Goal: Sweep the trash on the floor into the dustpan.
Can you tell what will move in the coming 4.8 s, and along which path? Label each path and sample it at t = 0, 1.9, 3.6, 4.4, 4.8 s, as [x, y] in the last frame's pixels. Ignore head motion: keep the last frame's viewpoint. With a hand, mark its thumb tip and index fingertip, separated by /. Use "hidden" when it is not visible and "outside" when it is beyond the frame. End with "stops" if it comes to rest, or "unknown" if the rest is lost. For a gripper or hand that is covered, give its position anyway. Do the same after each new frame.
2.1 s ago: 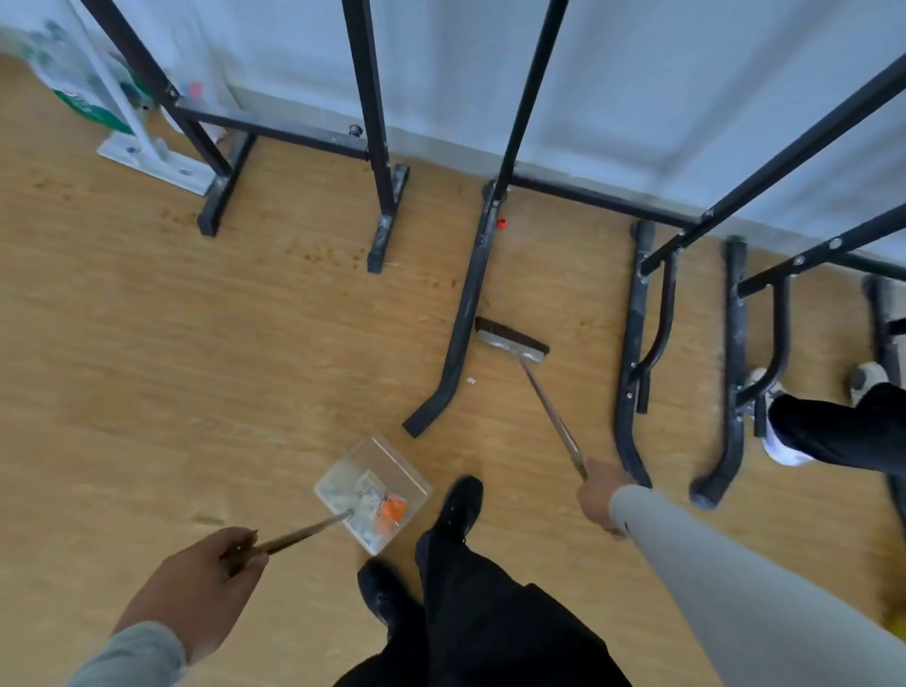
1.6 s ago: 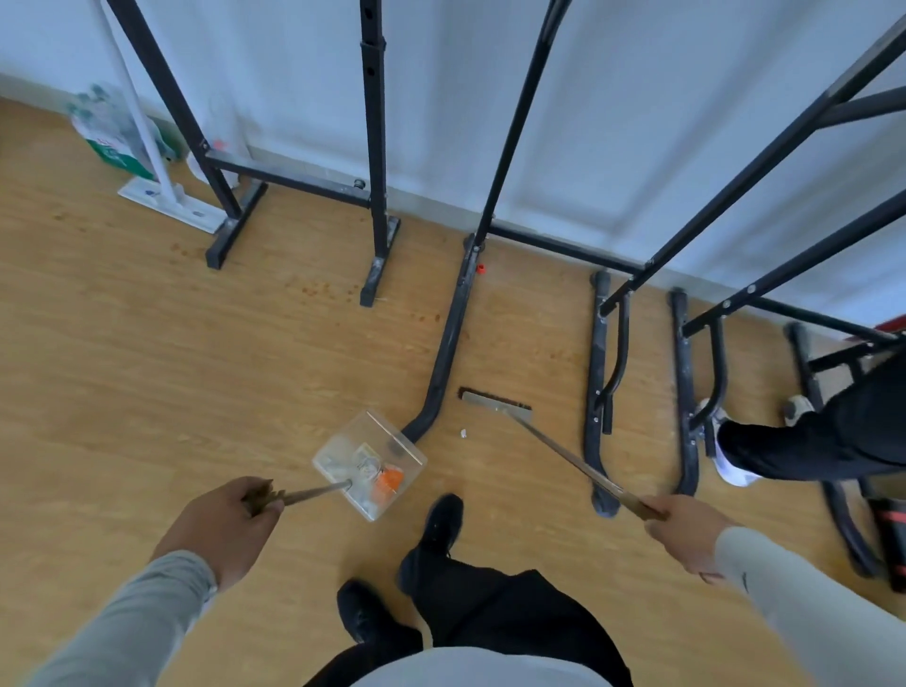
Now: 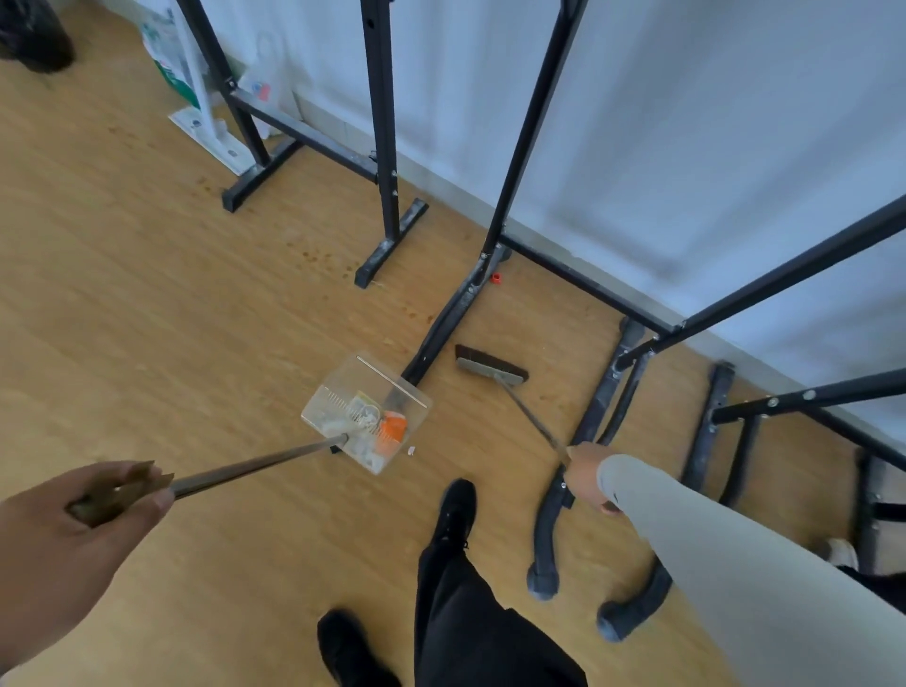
long-handled broom: hidden [582, 425] [460, 444] [471, 504] [362, 590]
clear long-handled dustpan: hidden [462, 462] [327, 580] [316, 573] [320, 568]
orange wrapper: hidden [479, 480] [346, 599] [322, 597] [323, 586]
crumpled white paper: hidden [455, 466] [321, 586] [304, 581] [307, 575]

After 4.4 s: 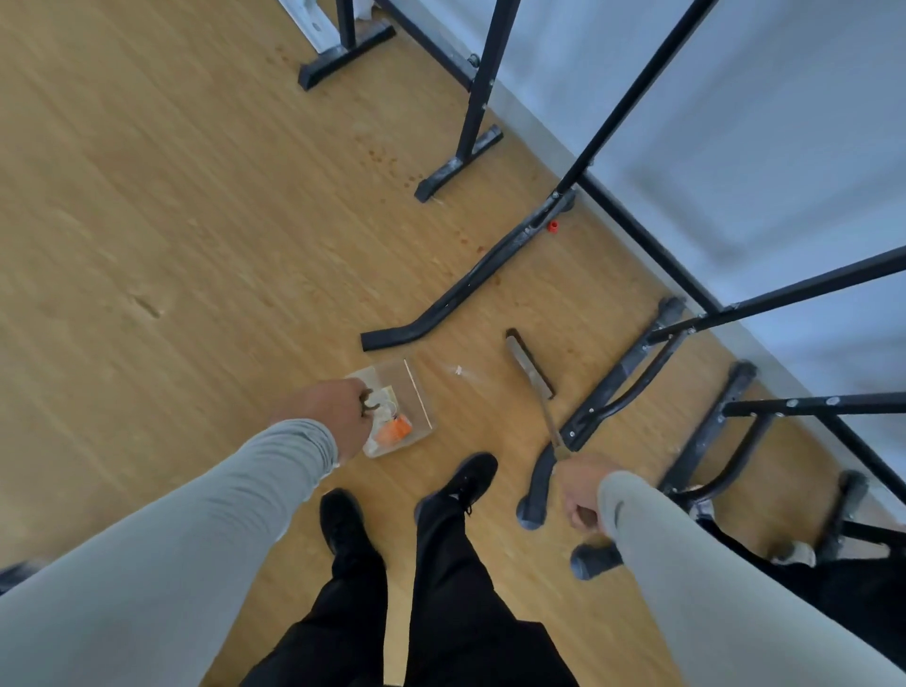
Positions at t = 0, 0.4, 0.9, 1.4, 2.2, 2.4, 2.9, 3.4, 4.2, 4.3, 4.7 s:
long-handled broom: [539, 388] [439, 428] [496, 409] [466, 399] [436, 413] [449, 407] [261, 361] [184, 135] outside outside outside
clear long-handled dustpan: [392, 408] [395, 406] [400, 403] [389, 402] [374, 408] [336, 413] [130, 410] [37, 230] outside outside outside
orange wrapper: [395, 429] [395, 421] [398, 422] [390, 423] [378, 427] [355, 434] [173, 410] [87, 231] outside outside outside
crumpled white paper: [381, 412] [384, 408] [388, 404] [378, 406] [362, 410] [328, 421] [133, 422] [42, 244] outside outside outside
left hand: [369, 399]/[365, 390] [379, 386]/[373, 385] [378, 385]/[371, 387] [374, 390]/[370, 382] [343, 399]/[338, 394] [260, 435]/[257, 424] outside outside outside outside outside
right hand: [581, 489]/[575, 495] [565, 557]/[549, 540] [549, 537]/[537, 522] [640, 534]/[630, 526] [630, 549]/[611, 534] [655, 556]/[629, 543] [440, 481]/[451, 465] [362, 286]/[361, 309] [97, 35]/[79, 28] [50, 7]/outside outside

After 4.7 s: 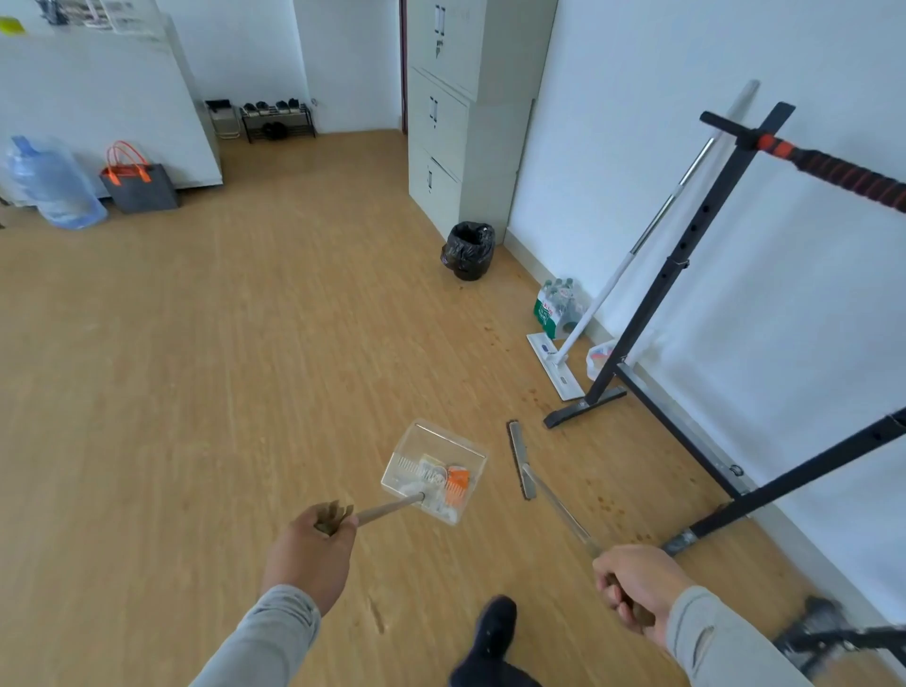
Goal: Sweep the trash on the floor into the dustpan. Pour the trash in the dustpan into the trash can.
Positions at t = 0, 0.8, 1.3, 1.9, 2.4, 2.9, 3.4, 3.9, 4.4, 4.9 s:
long-handled broom: [535, 479] [514, 328] [446, 270] [442, 209] [479, 159] [472, 138] [451, 115] [457, 113] [452, 112] [449, 107]
clear long-handled dustpan: [432, 473] [447, 317] [388, 260] [388, 183] [436, 121] [443, 106] [437, 99] [446, 100] [445, 109] [445, 111]
orange wrapper: [456, 483] [467, 322] [404, 264] [398, 190] [443, 128] [445, 115] [432, 106] [439, 106] [436, 113] [437, 115]
crumpled white paper: [432, 482] [449, 321] [388, 263] [386, 187] [433, 123] [439, 109] [431, 100] [440, 99] [440, 107] [441, 109]
left hand: [347, 514]/[340, 511] [366, 329]/[362, 331] [327, 264]/[321, 268] [337, 184]/[335, 183] [387, 107]/[384, 107] [414, 85]/[412, 84] [426, 84]/[427, 85] [434, 91]/[432, 94] [424, 110]/[428, 113] [419, 114]/[425, 116]
right hand: [603, 584]/[603, 581] [560, 389]/[561, 387] [487, 311]/[487, 311] [467, 245]/[465, 246] [490, 194]/[488, 195] [473, 167]/[472, 172] [444, 134]/[444, 136] [441, 134]/[443, 138] [434, 133]/[434, 136] [432, 131]/[431, 128]

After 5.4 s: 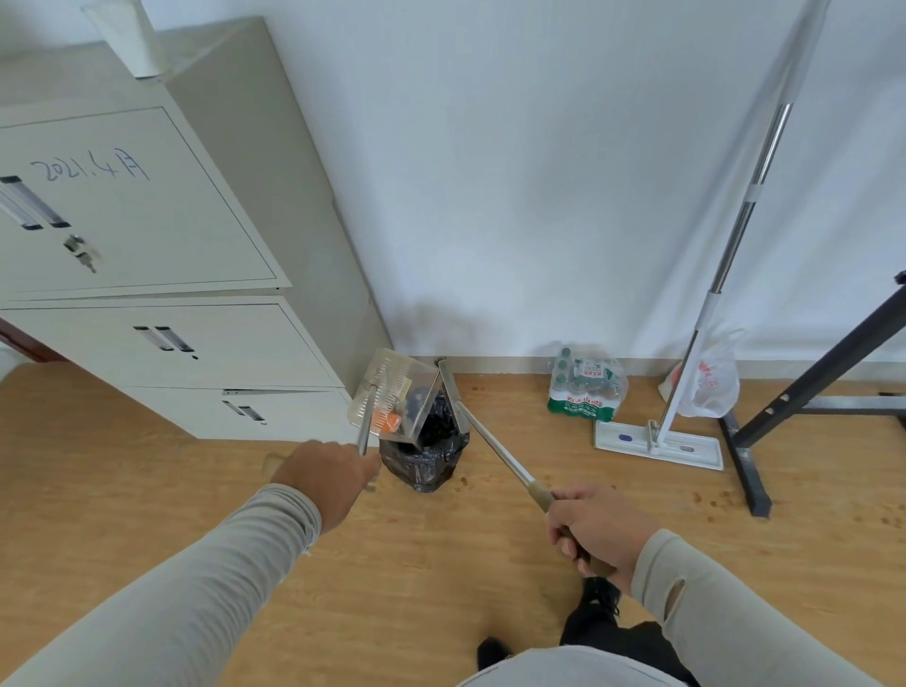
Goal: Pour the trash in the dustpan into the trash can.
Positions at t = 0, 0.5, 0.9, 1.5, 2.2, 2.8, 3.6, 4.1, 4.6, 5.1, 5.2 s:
long-handled broom: [471, 419] [496, 429] [500, 426] [494, 418] [493, 414] [494, 408] [503, 399] [499, 399] [503, 403] [496, 401] [495, 400]
clear long-handled dustpan: [394, 398] [413, 397] [419, 395] [417, 388] [419, 395] [422, 393] [429, 387] [426, 394] [430, 394] [414, 389] [407, 385]
orange wrapper: [386, 422] [404, 420] [411, 419] [412, 413] [424, 432] hidden hidden hidden hidden hidden hidden
crumpled white paper: [382, 402] [387, 397] [392, 395] [391, 395] [403, 409] [406, 408] [433, 443] [440, 438] stops
left hand: [352, 468]/[365, 458] [364, 460]/[380, 454] [374, 457]/[386, 456] [376, 473]/[388, 472] [391, 467]/[399, 464] [386, 468]/[395, 467] [372, 480]/[384, 468] [371, 478]/[390, 467] [365, 478]/[385, 467] [339, 495]/[355, 472] [322, 506]/[343, 480]
right hand: [555, 530]/[544, 525] [566, 542]/[557, 538] [567, 537]/[555, 530] [552, 527]/[536, 517] [545, 515]/[527, 510] [554, 518]/[542, 510] [543, 519]/[527, 512] [549, 516]/[539, 512] [562, 523]/[550, 519] [570, 524]/[554, 522] [571, 521]/[553, 518]

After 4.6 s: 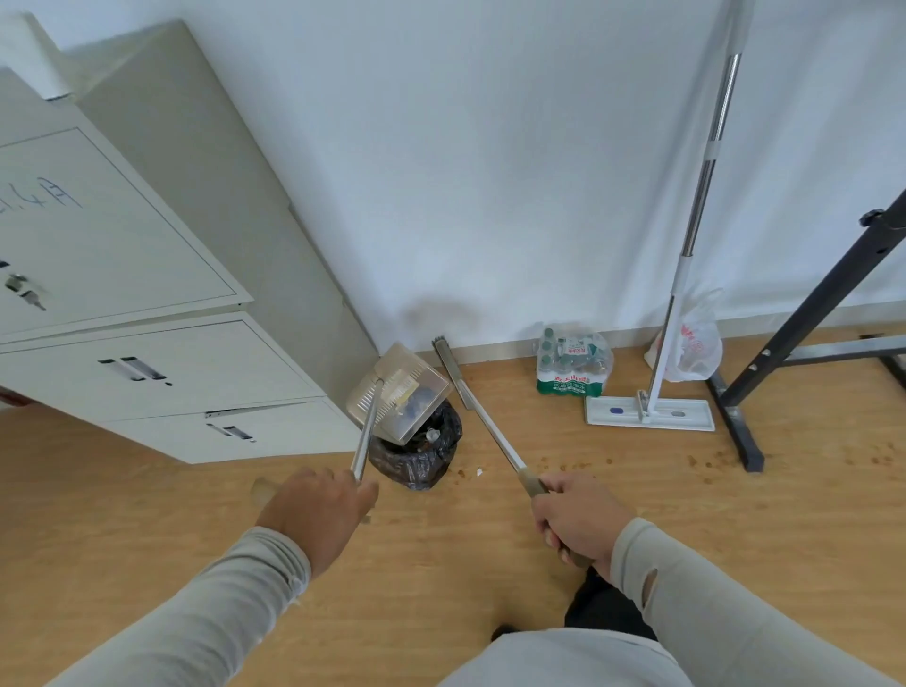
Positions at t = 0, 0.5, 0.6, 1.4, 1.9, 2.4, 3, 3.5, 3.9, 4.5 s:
long-handled broom: [470, 397] [463, 395] [461, 394] [460, 419] [487, 443] [491, 431] [480, 417] [483, 418] [491, 436] [449, 405]
clear long-handled dustpan: [398, 395] [380, 392] [373, 389] [338, 450] [426, 593] [448, 505] [450, 472] [442, 484] [412, 520] [336, 435]
left hand: [339, 490]/[359, 476] [313, 511]/[328, 485] [297, 524]/[316, 494] [217, 501]/[206, 491] [211, 632]/[213, 656] [388, 525]/[386, 538] [426, 489]/[421, 499] [415, 523]/[424, 528] [308, 577]/[310, 592] [211, 436]/[201, 435]
right hand: [541, 511]/[528, 509] [549, 512]/[534, 512] [549, 509]/[532, 507] [567, 510]/[549, 494] [594, 513]/[583, 509] [575, 450]/[569, 458] [568, 444]/[567, 455] [590, 443]/[574, 441] [624, 479]/[611, 470] [584, 486]/[565, 485]

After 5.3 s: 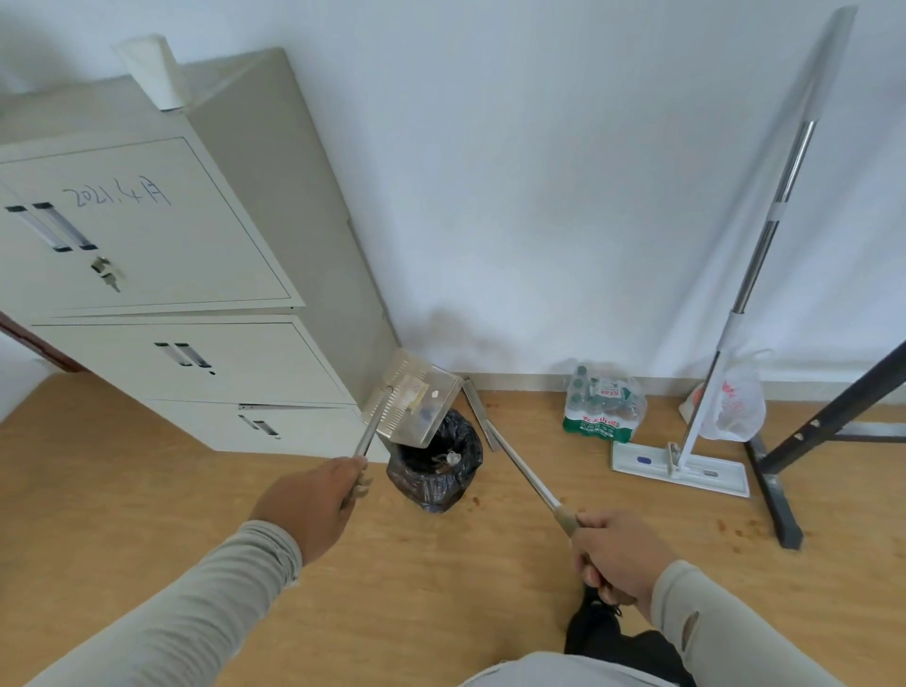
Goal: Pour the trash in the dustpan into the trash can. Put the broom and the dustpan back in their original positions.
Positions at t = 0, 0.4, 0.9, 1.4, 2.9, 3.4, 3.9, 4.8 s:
long-handled broom: [498, 436] [494, 444] [490, 447] [481, 447] [490, 425] [602, 450] [682, 589] outside
clear long-handled dustpan: [412, 401] [404, 394] [400, 398] [398, 405] [397, 436] [527, 499] outside outside
left hand: [353, 489]/[362, 455] [347, 508]/[365, 472] [320, 560]/[344, 515] [317, 577]/[340, 532] [311, 477]/[304, 452] [377, 535]/[367, 537] outside outside
right hand: [580, 550]/[563, 550] [578, 558]/[561, 552] [575, 569]/[562, 568] [558, 563]/[540, 561] [591, 521]/[577, 512] [744, 523]/[728, 518] [817, 622]/[808, 622] outside

